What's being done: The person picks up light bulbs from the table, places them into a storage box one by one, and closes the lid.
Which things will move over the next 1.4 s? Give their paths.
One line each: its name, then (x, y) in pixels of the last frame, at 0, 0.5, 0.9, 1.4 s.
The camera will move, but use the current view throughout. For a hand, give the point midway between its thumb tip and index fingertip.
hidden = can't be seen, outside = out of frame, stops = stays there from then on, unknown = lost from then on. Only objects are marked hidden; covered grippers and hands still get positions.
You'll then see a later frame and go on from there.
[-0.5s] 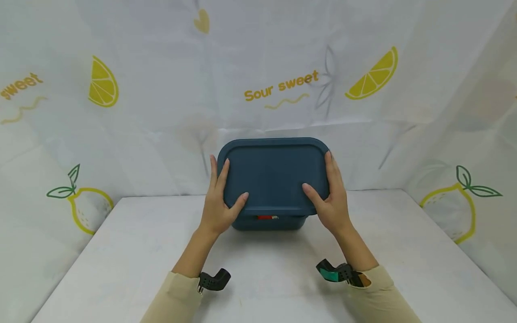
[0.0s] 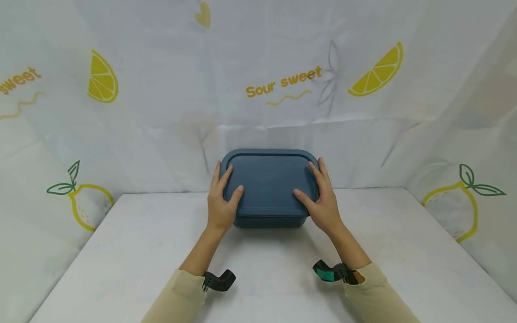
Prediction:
dark blue storage box lid: (271, 182) (268, 196) stops
left hand: (242, 175) (246, 191) stops
right hand: (309, 177) (302, 190) stops

